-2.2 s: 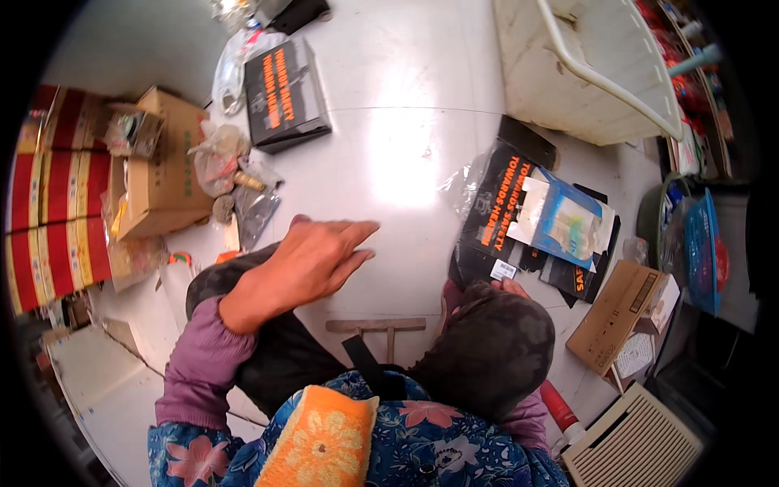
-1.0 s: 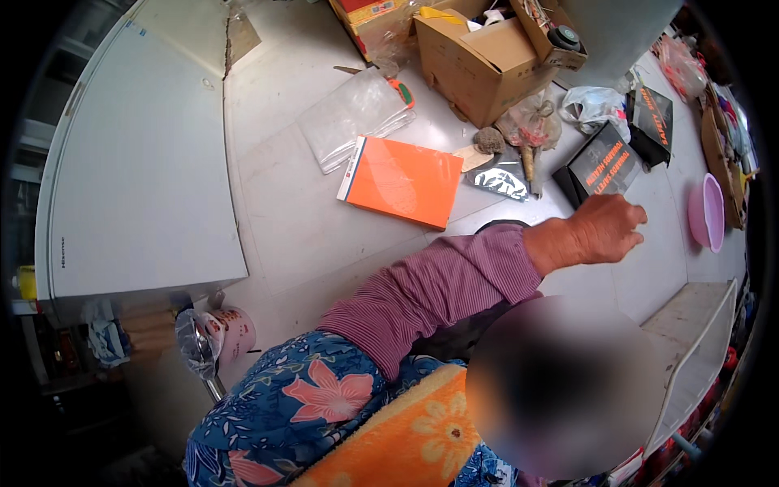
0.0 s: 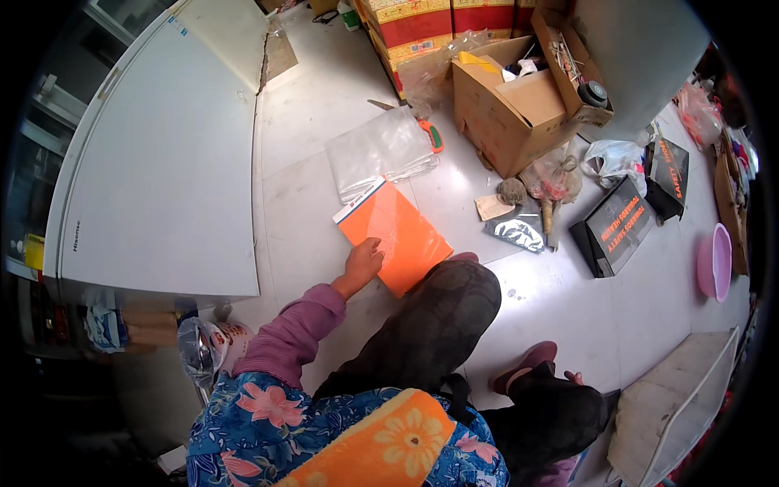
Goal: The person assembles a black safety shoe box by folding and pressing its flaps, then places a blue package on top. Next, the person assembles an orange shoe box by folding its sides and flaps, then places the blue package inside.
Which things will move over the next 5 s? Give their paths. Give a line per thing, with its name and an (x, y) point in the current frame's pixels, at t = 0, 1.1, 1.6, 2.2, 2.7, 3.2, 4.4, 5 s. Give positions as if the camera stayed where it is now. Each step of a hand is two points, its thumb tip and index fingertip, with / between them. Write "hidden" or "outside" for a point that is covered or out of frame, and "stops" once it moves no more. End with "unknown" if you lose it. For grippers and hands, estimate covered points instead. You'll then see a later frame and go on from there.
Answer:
orange shoe box: (396, 235) (397, 245) (456, 210) (586, 264) (520, 318) (514, 328) (522, 337) (537, 273)
left hand: (383, 252)/(377, 239) (368, 209)/(354, 203) (446, 220)/(442, 208) (570, 248)/(560, 244) (474, 332)/(471, 324) (514, 291)/(503, 285) (511, 307)/(516, 297) (521, 240)/(520, 238)
right hand: (582, 374)/(565, 374) (498, 276)/(501, 271) (534, 227)/(501, 223) (555, 343)/(568, 337) (515, 362)/(519, 366) (563, 308)/(583, 315) (546, 312)/(577, 310) (574, 340)/(592, 355)

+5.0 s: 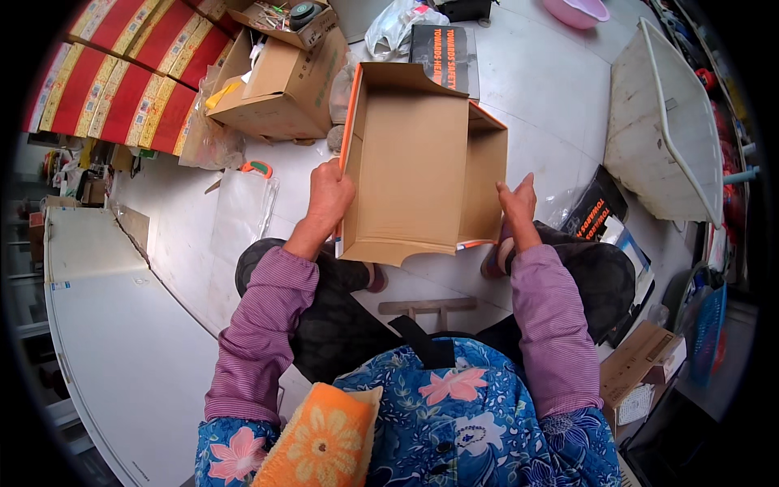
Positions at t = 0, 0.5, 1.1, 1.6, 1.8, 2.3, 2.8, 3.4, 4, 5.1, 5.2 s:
orange shoe box: (420, 168) (423, 152) (428, 157) (403, 151) (406, 180) (420, 184) (451, 205) (453, 207) stops
left hand: (342, 176)/(343, 174) (301, 163)/(306, 153) (360, 130)/(320, 103) (417, 127)/(424, 117) (397, 136)/(409, 122) (400, 155)/(423, 152) (462, 207)/(466, 212) (477, 259)/(476, 257) (480, 263)/(480, 256) (436, 218)/(438, 203) (434, 217)/(437, 200)
right hand: (496, 181)/(530, 173) (518, 156)/(538, 156) (522, 145)/(525, 134) (424, 183)/(432, 128) (435, 164)/(443, 123) (477, 171)/(471, 126) (464, 209)/(446, 156) (490, 241)/(474, 204) (453, 208)/(477, 226) (484, 102)/(498, 141) (475, 105)/(489, 140)

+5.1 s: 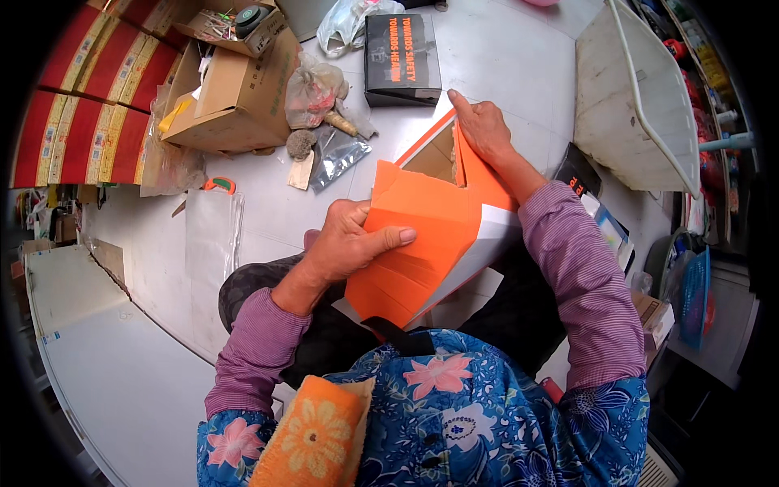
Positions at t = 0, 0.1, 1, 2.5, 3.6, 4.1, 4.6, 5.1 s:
orange shoe box: (432, 219) (430, 215) (363, 164) (400, 225) (429, 201) (435, 213) (433, 225) (427, 216)
left hand: (409, 235)/(409, 216) (408, 234)/(409, 214) (287, 109)/(299, 99) (441, 202)/(429, 201) (407, 244)/(417, 211) (399, 270)/(406, 238) (421, 257)/(425, 232) (437, 225)/(423, 227)
right hand: (449, 97)/(466, 135) (440, 101)/(456, 135) (446, 201)/(437, 131) (421, 148)/(444, 179) (520, 66)/(519, 92) (476, 98)/(474, 96) (387, 215)/(425, 201) (409, 161)/(443, 176)

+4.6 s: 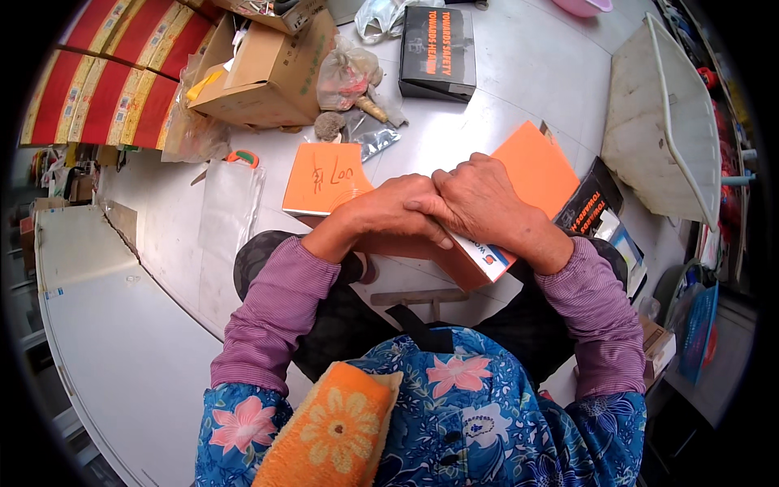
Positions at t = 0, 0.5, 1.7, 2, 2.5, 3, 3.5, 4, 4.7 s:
orange shoe box: (456, 219) (450, 210) (445, 213) (460, 205) (475, 155) (463, 176) (465, 175) (456, 157) (453, 162)
left hand: (441, 250)/(447, 225) (459, 220)/(445, 221) (446, 211)/(431, 206) (454, 202)/(444, 199) (469, 125)/(465, 127) (428, 151)/(427, 130) (455, 220)/(450, 170) (460, 196)/(443, 146) (457, 189)/(448, 151)
right hand: (412, 203)/(451, 195) (439, 152)/(471, 172) (446, 93)/(457, 101) (466, 96)/(481, 104) (504, 97)/(513, 75) (445, 188)/(451, 162) (497, 210)/(504, 172) (479, 190)/(483, 164) (469, 207)/(472, 178)

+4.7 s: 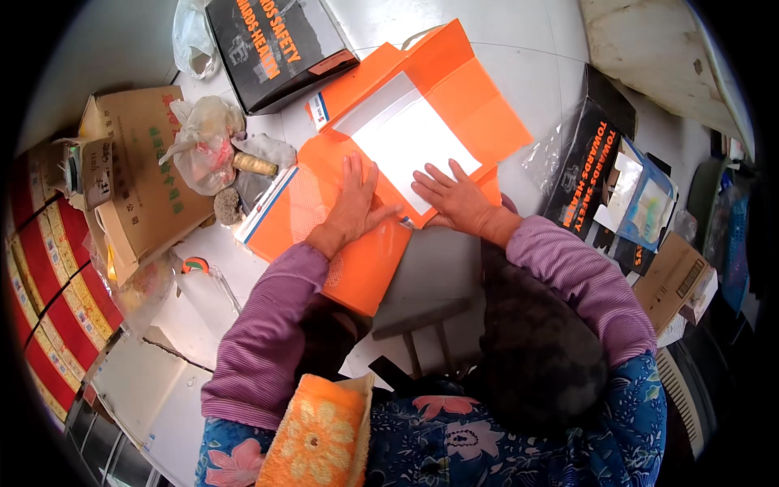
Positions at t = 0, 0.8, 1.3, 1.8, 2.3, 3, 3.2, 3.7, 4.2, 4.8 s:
orange shoe box: (383, 177) (375, 174) (372, 164) (369, 171) (383, 180) (383, 173) (376, 166) (377, 165) (387, 166) (402, 159)
left hand: (403, 214)/(370, 160) (368, 247)/(342, 196) (354, 283)/(339, 239) (362, 289)/(349, 243) (352, 304)/(348, 260) (353, 290)/(325, 246) (343, 280)/(315, 238) (340, 279)/(312, 238) (309, 253)/(313, 248) (327, 220)/(293, 228)
right hand: (429, 226)/(418, 184) (384, 206)/(398, 184) (381, 182)/(387, 170) (377, 175)/(385, 166) (433, 241)/(406, 230) (423, 209)/(412, 165) (417, 204)/(407, 159) (415, 205)/(405, 160) (433, 207)/(435, 176) (441, 208)/(439, 162)

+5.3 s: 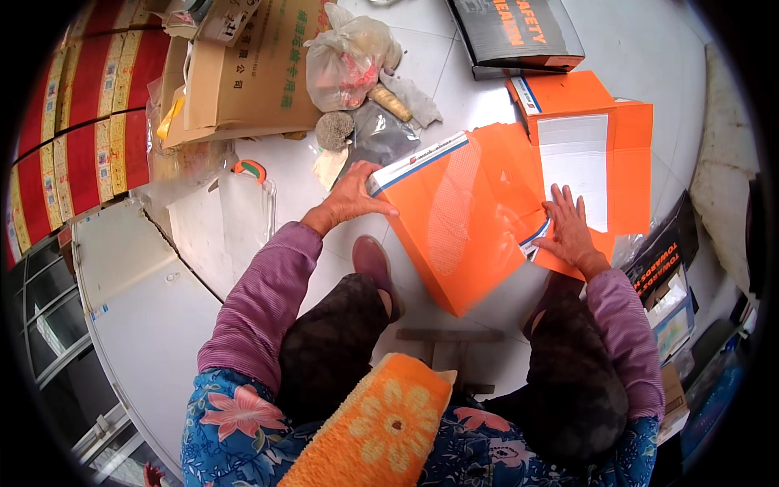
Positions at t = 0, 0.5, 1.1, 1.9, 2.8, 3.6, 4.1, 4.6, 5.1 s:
orange shoe box: (517, 189) (515, 196) (511, 196) (496, 195) (485, 201) (506, 190) (522, 185) (513, 193) (516, 193)
left hand: (393, 211)/(381, 167) (409, 182)/(404, 176) (373, 192)/(376, 189) (401, 203)/(407, 201) (381, 195)/(374, 194) (420, 216)/(424, 208) (416, 229)/(416, 222) (395, 237)/(394, 227) (388, 229)/(387, 218)
right hand: (536, 244)/(548, 206) (538, 244)/(549, 206) (541, 244)/(552, 203) (391, 191)/(394, 177) (427, 222)/(434, 191) (431, 186)/(449, 158) (434, 207)/(449, 180) (532, 183)/(559, 164) (544, 189)/(560, 159)

